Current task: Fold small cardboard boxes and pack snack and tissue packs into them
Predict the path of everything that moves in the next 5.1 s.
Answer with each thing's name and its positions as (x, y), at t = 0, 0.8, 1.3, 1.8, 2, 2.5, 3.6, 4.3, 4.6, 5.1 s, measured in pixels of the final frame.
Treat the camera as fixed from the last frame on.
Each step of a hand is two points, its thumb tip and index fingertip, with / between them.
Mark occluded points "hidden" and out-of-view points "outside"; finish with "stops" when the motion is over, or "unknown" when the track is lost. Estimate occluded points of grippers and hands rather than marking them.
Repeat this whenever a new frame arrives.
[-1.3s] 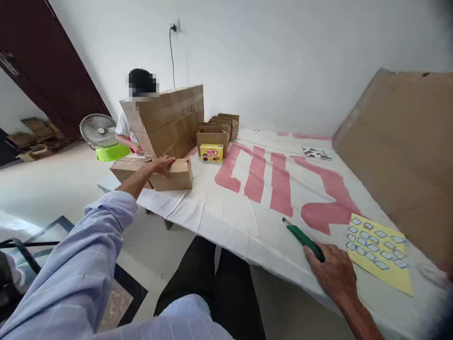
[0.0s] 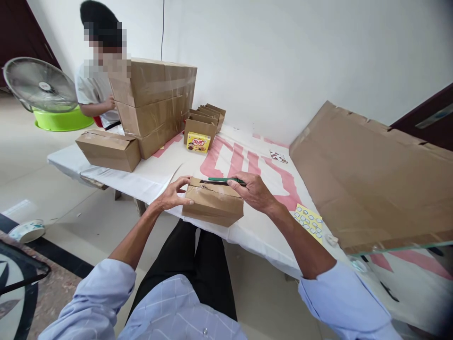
green utility knife: (224, 181) (241, 187) (266, 214) (290, 234) (290, 234) (290, 234) (290, 234) hidden hidden hidden
left hand: (193, 203)/(192, 187) (193, 202)/(194, 186) (195, 204)/(197, 183) (197, 208)/(198, 190) (198, 208)/(196, 191) (221, 196)/(222, 197) (204, 192)/(203, 194) (202, 200)/(204, 195) (202, 197)/(204, 193) (201, 196)/(204, 191)
right hand: (228, 180)/(229, 187) (240, 185)/(241, 190) (268, 218)/(267, 214) (226, 198)/(223, 198) (227, 199)/(225, 199) (229, 199)/(226, 199) (231, 202)/(224, 198) (227, 197)/(224, 191) (224, 192)/(221, 194) (224, 185)/(224, 192)

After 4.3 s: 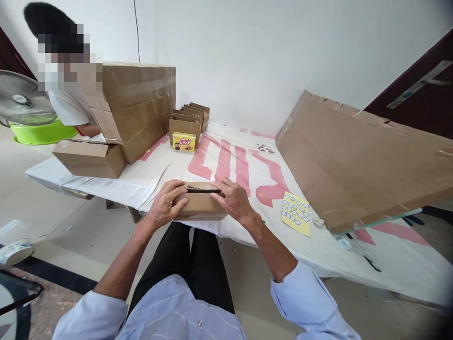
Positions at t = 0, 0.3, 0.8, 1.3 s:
right hand: (212, 192)/(208, 187) (208, 187)/(207, 190) (208, 180)/(209, 187) (210, 176)/(212, 181)

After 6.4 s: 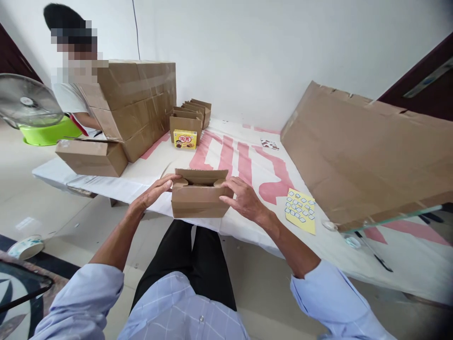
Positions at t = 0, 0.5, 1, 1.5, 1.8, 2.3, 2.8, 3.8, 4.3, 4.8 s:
small cardboard box: (200, 195) (199, 197) (201, 196) (200, 196) (200, 196) (201, 195) (196, 195) (194, 170) (204, 165) (204, 165)
white and yellow tissue pack: hidden (198, 193) (198, 193) (198, 193) (198, 193) (198, 193) (196, 194) (228, 173) (206, 189) (196, 187)
left hand: (174, 182)/(183, 178) (188, 199)/(185, 179) unknown
right hand: (219, 196)/(217, 192) (211, 205)/(209, 209) (225, 200)/(231, 198) (226, 198)/(227, 195) (231, 197)/(231, 188) (235, 190)/(232, 190) (211, 197)/(210, 191) (252, 163)/(256, 167) (223, 178)/(226, 179) (214, 193)/(211, 193)

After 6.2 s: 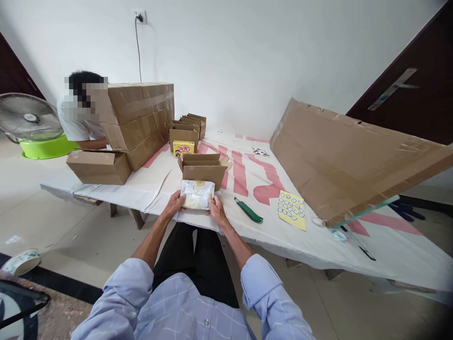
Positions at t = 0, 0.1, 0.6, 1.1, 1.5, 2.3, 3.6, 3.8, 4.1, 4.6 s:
small cardboard box: (203, 171) (203, 171) (203, 171) (203, 171) (202, 172) (194, 172) (182, 150) (183, 146) stops
white and yellow tissue pack: (197, 195) (197, 193) (201, 177) (206, 156) (181, 198) (183, 196) (192, 199) (194, 195) (202, 189) (181, 159)
left hand: (188, 195)/(186, 197) (188, 194)/(186, 195) (191, 179)/(188, 181) (196, 164)/(191, 158) (173, 199)/(170, 197) (176, 197)/(175, 196) (180, 201)/(183, 199) (182, 197)/(182, 196) (189, 189)/(187, 186) (189, 179)/(182, 168)
right hand: (206, 197)/(209, 201) (206, 195)/(209, 199) (213, 180)/(212, 182) (219, 165)/(218, 159) (219, 178)/(230, 165) (206, 179)/(206, 168) (185, 155)/(189, 148) (203, 165)/(199, 168) (206, 195)/(204, 193) (187, 165)/(187, 163)

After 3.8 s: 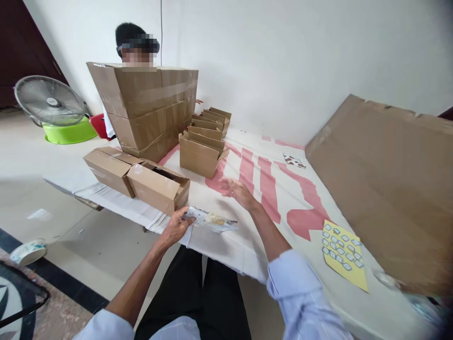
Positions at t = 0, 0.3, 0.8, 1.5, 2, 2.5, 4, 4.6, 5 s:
green utility knife: (282, 247) (282, 247) (282, 247) (277, 244) (276, 242) (274, 240) (295, 268) stops
white and yellow tissue pack: (211, 220) (223, 212) (198, 166) (194, 159) stops
small cardboard box: (159, 187) (159, 187) (159, 187) (159, 187) (159, 187) (166, 190) (229, 234) stops
left hand: (195, 218)/(195, 216) (204, 206)/(202, 202) (205, 190)/(197, 176) (205, 167)/(193, 159) (216, 189)/(216, 166) (160, 194)/(171, 172) (209, 237)/(207, 209) (209, 236)/(203, 200) (208, 230)/(199, 208)
right hand: (227, 179)/(220, 179) (227, 223)/(224, 217) (204, 173)/(204, 171) (279, 249)/(276, 239) (277, 247)/(276, 240) (277, 248)/(274, 241) (272, 228)/(268, 220) (256, 225)/(253, 222) (237, 224)/(242, 223)

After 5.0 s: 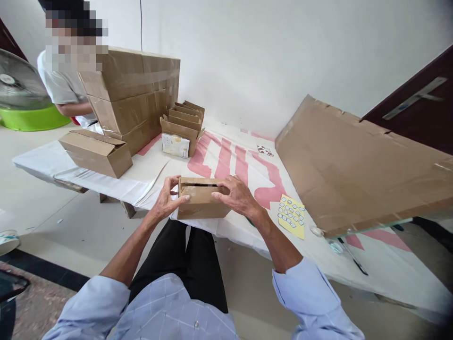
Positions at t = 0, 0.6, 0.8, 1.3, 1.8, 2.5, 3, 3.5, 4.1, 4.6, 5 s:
left hand: (189, 197)/(182, 182) (190, 195)/(187, 185) (191, 197)/(188, 183) (193, 199)/(188, 179) (194, 200)/(190, 182) (192, 202)/(187, 190) (191, 186)/(189, 188) (197, 188)/(193, 187) unknown
right hand: (213, 193)/(217, 192) (213, 182)/(209, 178) (210, 180)/(207, 184) (217, 182)/(213, 178) (211, 178)/(210, 183) (212, 168)/(216, 173) (221, 166)/(222, 173) (218, 169)/(216, 175) (322, 223)/(313, 224) (323, 236)/(315, 235) (318, 234)/(313, 234)

